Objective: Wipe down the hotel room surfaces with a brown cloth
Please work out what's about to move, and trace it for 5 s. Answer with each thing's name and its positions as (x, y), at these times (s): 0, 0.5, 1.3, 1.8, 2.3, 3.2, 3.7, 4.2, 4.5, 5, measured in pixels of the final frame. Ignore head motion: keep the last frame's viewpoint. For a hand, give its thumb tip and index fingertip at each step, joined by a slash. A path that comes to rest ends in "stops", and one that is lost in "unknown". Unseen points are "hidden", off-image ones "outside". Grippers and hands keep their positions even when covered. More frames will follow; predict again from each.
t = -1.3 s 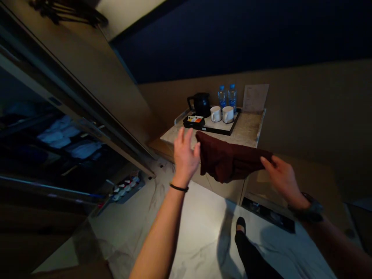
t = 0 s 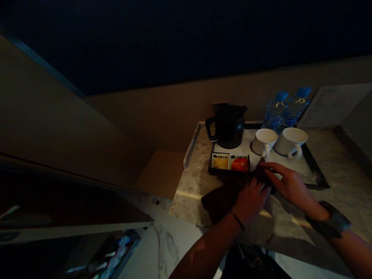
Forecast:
brown cloth: (231, 196) (190, 194) (197, 169) (183, 180) (184, 184) (207, 176) (191, 181) (190, 181) (191, 182) (198, 181)
yellow tea packet: (220, 161) (220, 161) (220, 161) (217, 162) (217, 160) (226, 142) (217, 154) (216, 156) (217, 160) (217, 160)
red tea packet: (239, 163) (239, 163) hidden hidden hidden (244, 160) (234, 171) (236, 169) (233, 164) (231, 163)
left hand: (264, 198)/(268, 190) (188, 177)/(190, 171) (195, 159)/(196, 153) (171, 171)/(170, 169) (172, 175)/(171, 173) (219, 157)/(218, 164) (197, 174)/(198, 173) (200, 172)/(200, 171) stops
right hand: (267, 173)/(260, 168) (246, 165)/(241, 156) (234, 164)/(232, 162) (222, 157)/(222, 157) (221, 157)/(220, 158) (235, 137)/(233, 139) (218, 152)/(220, 155) (217, 153)/(218, 156) (220, 143)/(221, 141) (230, 137)/(231, 141)

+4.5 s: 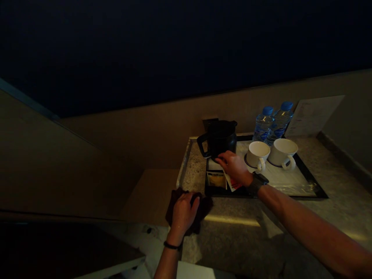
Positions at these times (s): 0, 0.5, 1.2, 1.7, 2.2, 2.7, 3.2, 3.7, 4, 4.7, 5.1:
brown cloth: (189, 208) (197, 209) (187, 210) (268, 222) (307, 198) (249, 119) (217, 134) (208, 131) (216, 132) (191, 154) (194, 173)
clear plastic-wrapped stirrers: (295, 188) (295, 188) (300, 185) (302, 167) outside (276, 176) (286, 179) stops
left hand: (197, 196)/(198, 194) (195, 199)/(197, 194) (202, 218)/(192, 199) (263, 206)/(249, 190) (329, 184)/(314, 183) (258, 100)/(247, 91) (218, 129)/(221, 125) (217, 122)/(224, 119) (221, 120)/(225, 117) (193, 144)/(197, 142) (199, 165)/(204, 162)
right hand: (217, 161)/(218, 158) (226, 153)/(228, 157) (263, 176)/(260, 172) (304, 180)/(301, 183) outside/(359, 159) (289, 178)/(284, 182) (225, 150)/(231, 135) (215, 143)/(234, 126) stops

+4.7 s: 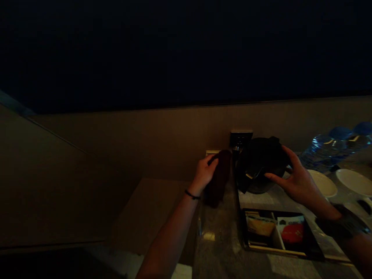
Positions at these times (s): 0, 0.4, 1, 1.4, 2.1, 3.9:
brown cloth: (218, 177) (223, 206) (220, 191) (219, 189) (242, 209) (286, 146)
black electric kettle: (261, 164) (261, 165) (261, 165) (262, 163) (264, 162) (321, 154)
water bottle with blue cap: (325, 150) (325, 150) (325, 150) (325, 150) (325, 150) outside
left hand: (222, 164)/(224, 160) (229, 195)/(235, 189) (232, 182)/(244, 184) (225, 179)/(231, 178) (251, 201)/(256, 202) (291, 143)/(289, 146)
right hand: (266, 173)/(282, 146) (265, 173)/(283, 148) (264, 171)/(283, 146) (265, 171)/(284, 146) (265, 172)/(289, 143) outside

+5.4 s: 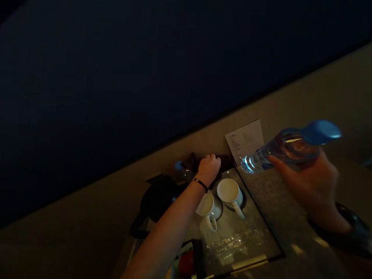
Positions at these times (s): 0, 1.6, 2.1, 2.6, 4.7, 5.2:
brown cloth: (208, 164) hidden hidden outside (338, 251) (308, 167)
water bottle with blue cap: (289, 149) (225, 158) (216, 165) stops
white printed card: (245, 140) hidden hidden (289, 205) (268, 150) (248, 150)
right hand: (269, 158)/(285, 147) (220, 165)/(226, 151) (214, 172)/(218, 151) (270, 194)/(262, 176) (281, 138)/(282, 137) (244, 139)/(242, 138)

